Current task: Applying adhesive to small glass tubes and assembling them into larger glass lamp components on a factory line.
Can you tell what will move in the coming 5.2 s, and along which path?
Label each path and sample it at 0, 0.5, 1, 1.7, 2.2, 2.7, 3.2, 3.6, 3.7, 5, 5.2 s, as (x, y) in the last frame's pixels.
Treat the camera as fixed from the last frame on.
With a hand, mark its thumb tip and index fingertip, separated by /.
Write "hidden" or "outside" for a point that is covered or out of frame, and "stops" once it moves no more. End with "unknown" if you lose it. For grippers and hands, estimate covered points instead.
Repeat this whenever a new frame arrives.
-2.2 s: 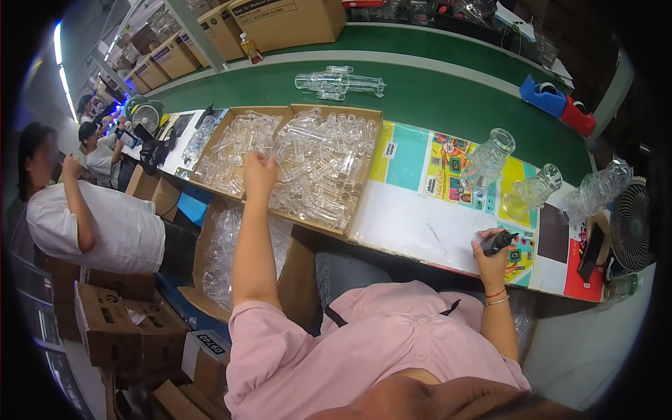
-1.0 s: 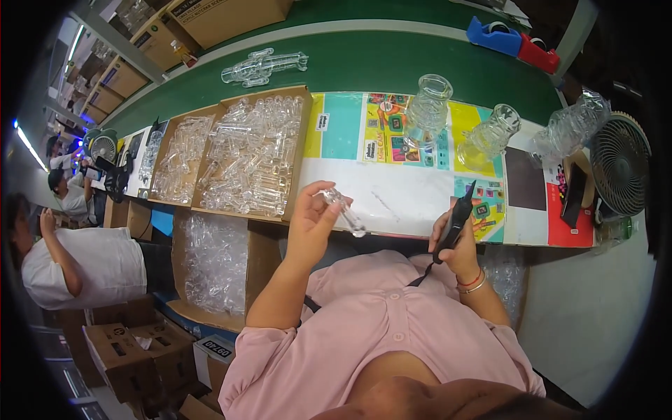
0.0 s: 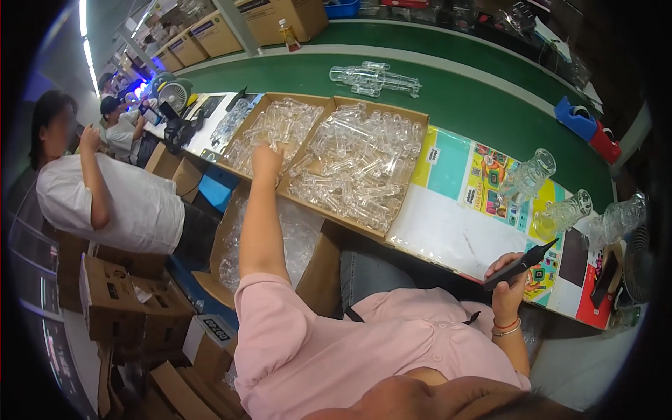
black glue bottle: (518, 267) (512, 261) (510, 262) (561, 280) (583, 262) (559, 304) (550, 314) (551, 312) (550, 312) (528, 352) (525, 352)
small clear glass tube: hidden (254, 127) (452, 231) (493, 269) (498, 277) (498, 285) (498, 284) (497, 282) (495, 283) (476, 299) (472, 297)
left hand: (281, 149)/(270, 147) (256, 125)/(251, 119) (438, 244)/(441, 220) (478, 285)/(483, 260) (485, 295)/(490, 271) (482, 308)/(489, 283) (481, 307)/(488, 283) (480, 307)/(488, 283) (479, 306)/(489, 283) (476, 311)/(481, 281) (475, 311)/(477, 281)
right hand: (502, 287)/(510, 254) (497, 276)/(513, 248) (505, 283)/(516, 248) (552, 305)/(578, 272) (598, 276)/(592, 249) (574, 313)/(574, 282) (555, 324)/(569, 295) (554, 319)/(569, 290) (554, 320)/(570, 291) (512, 378)/(548, 354) (507, 378)/(545, 355)

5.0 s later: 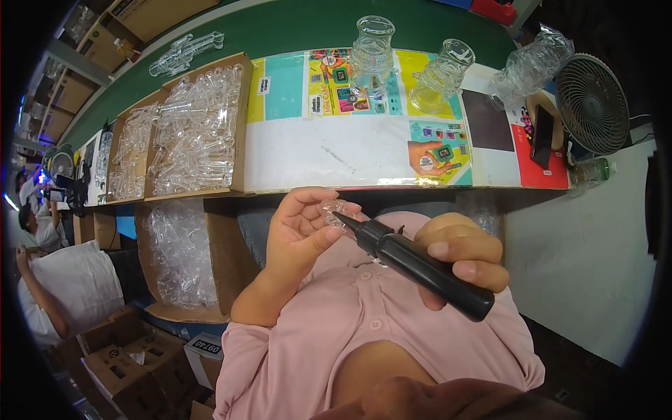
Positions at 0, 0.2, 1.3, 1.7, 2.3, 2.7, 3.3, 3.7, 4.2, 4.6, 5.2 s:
black glue bottle: (424, 270) (417, 271) (421, 139) (426, 135) (424, 136) (436, 140) (450, 207) (436, 243) (440, 230) (436, 240) (435, 274)
small clear glass tube: (341, 215) (337, 215) (344, 180) (315, 112) (366, 135) stops
small clear glass tube: hidden hidden hidden hidden (204, 133) (329, 168) (361, 192) (356, 193) (359, 194) (352, 193) (359, 215)
left hand: (337, 232)/(329, 194) (339, 232)/(324, 195) (337, 186)/(324, 159) (323, 113)/(308, 97) (204, 135)/(194, 134) (319, 181)/(306, 153) (351, 222)/(322, 205) (350, 225)/(323, 214) (350, 225)/(329, 216) (342, 223)/(329, 216) (351, 236)/(333, 210)
right hand: (418, 311)/(460, 267) (410, 313)/(453, 271) (451, 122)/(435, 115) (444, 119)/(435, 117) (442, 117)/(433, 119) (461, 120)/(443, 117) (474, 222)/(467, 171) (428, 263)/(458, 210) (440, 242)/(458, 190) (424, 259)/(458, 211) (414, 306)/(458, 269)

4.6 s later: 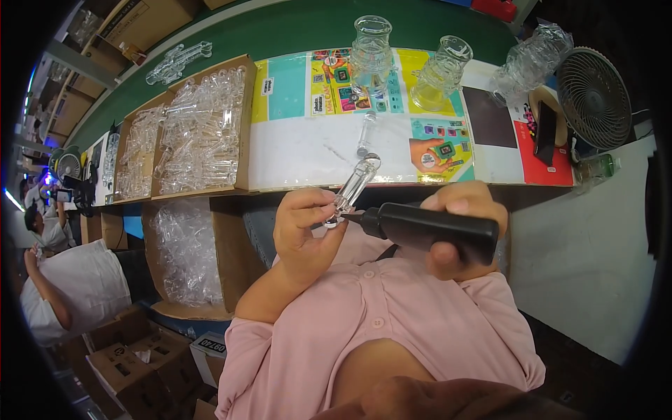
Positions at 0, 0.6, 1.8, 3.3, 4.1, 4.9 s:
black glue bottle: (428, 230) (427, 265) (415, 280) (513, 133) stops
small clear glass tube: (352, 189) (358, 209) (351, 213) (396, 179) (480, 153) (450, 186)
large ribbed clear glass body: (441, 72) (441, 72) (441, 72) (441, 72) (450, 75) (440, 140)
left hand: (342, 218)/(329, 211) (350, 231)/(332, 205) (347, 235)/(322, 211) (394, 169)/(385, 147) (446, 112)/(425, 85) (417, 222)/(380, 137)
right hand: (420, 251)/(453, 203) (411, 300)/(454, 261) (401, 313)/(445, 289) (522, 149)/(498, 126) (498, 146)/(494, 133) (463, 188)/(459, 156)

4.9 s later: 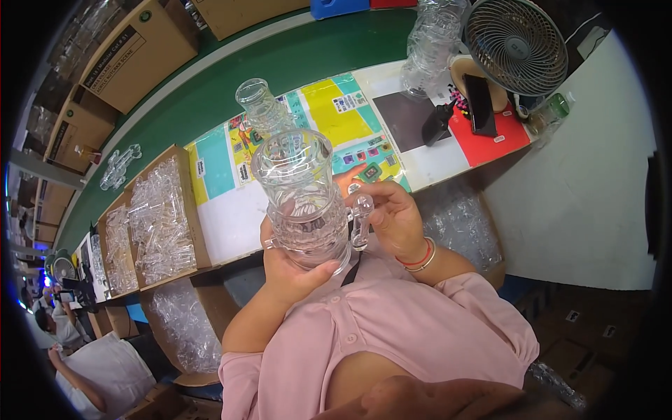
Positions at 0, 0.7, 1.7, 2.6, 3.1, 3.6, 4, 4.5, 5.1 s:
small clear glass tube: (295, 184) (295, 184) (295, 184) (295, 184) (295, 184) (295, 184) (298, 191) (296, 218) (319, 231)
small clear glass tube: (360, 220) hidden (324, 281) hidden hidden (258, 295) (253, 294) (252, 299) (261, 304)
large ribbed clear glass body: (302, 202) (359, 352) (256, 270) (326, 373) (200, 266) (227, 269) (225, 267) (226, 269) (238, 274)
left hand: (335, 265)/(282, 199) (350, 333)/(348, 308) (286, 302)/(266, 247) (348, 364)/(345, 335) (254, 307)/(223, 262) (228, 278)/(232, 244) (226, 273)/(232, 245) (231, 276)/(236, 240) (242, 274)/(247, 239)
right hand: (373, 218)/(362, 188) (402, 295)/(342, 304) (279, 210)/(251, 228) (380, 335)/(335, 349) (281, 282)/(264, 242) (293, 229)/(278, 213) (311, 180)/(294, 176) (306, 212)/(295, 198) (319, 197)/(293, 208)

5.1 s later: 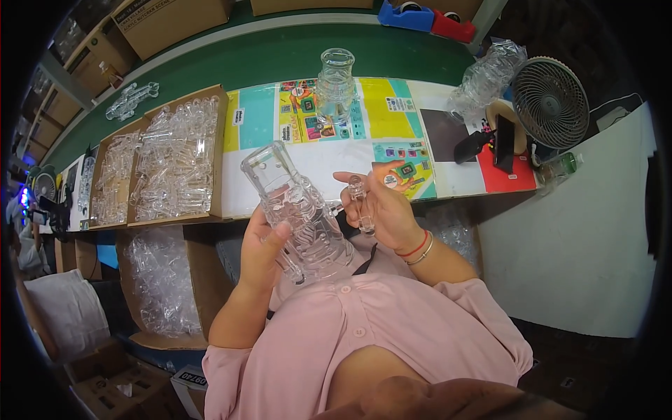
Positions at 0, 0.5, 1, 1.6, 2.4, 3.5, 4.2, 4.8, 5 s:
small clear glass tube: (361, 205) (359, 217) (356, 231) (364, 259) (360, 253) hidden hidden hidden hidden
large ribbed clear glass body: (297, 215) (304, 211) (315, 225) (324, 255) (319, 241) (348, 300) (347, 308) (345, 306) (341, 305)
left hand: (284, 224)/(287, 193) (305, 235)/(289, 191) (300, 236)/(301, 197) (309, 243)/(328, 219) (300, 216)/(326, 217) (323, 280)/(357, 253) (327, 288)/(356, 260) stops
right hand: (372, 172)/(340, 177) (363, 201)/(342, 189) (351, 222)/(343, 210) (346, 211)/(313, 229) (338, 204)/(306, 226) (357, 270)/(318, 278) (353, 282)/(318, 287) (354, 282)/(322, 281) (350, 283)/(317, 278)

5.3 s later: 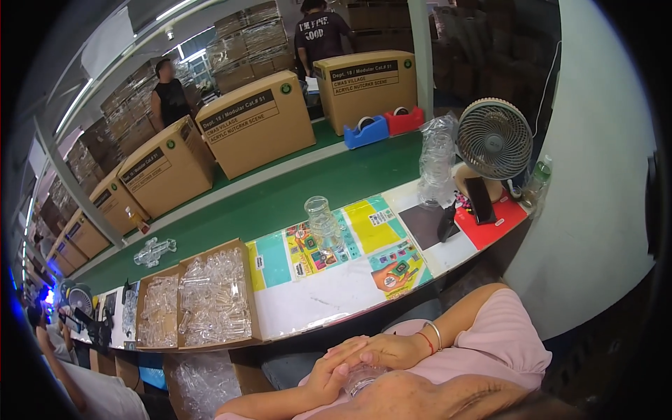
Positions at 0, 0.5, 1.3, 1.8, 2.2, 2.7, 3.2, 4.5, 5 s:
large ribbed clear glass body: (362, 378) (360, 372) (360, 340) (360, 337) (359, 336) (354, 340) (341, 346) stops
left hand: (345, 364)/(363, 342) (343, 352)/(358, 336) (339, 332)/(354, 328) (341, 328)/(358, 321) (339, 329)/(357, 320) (332, 330)/(353, 327) unknown
right hand: (364, 359)/(340, 369) (358, 345)/(337, 355) (359, 318)/(346, 328) (359, 317)/(344, 323) (358, 315)/(343, 323) (352, 317)/(339, 329) (342, 320)/(328, 329) stops

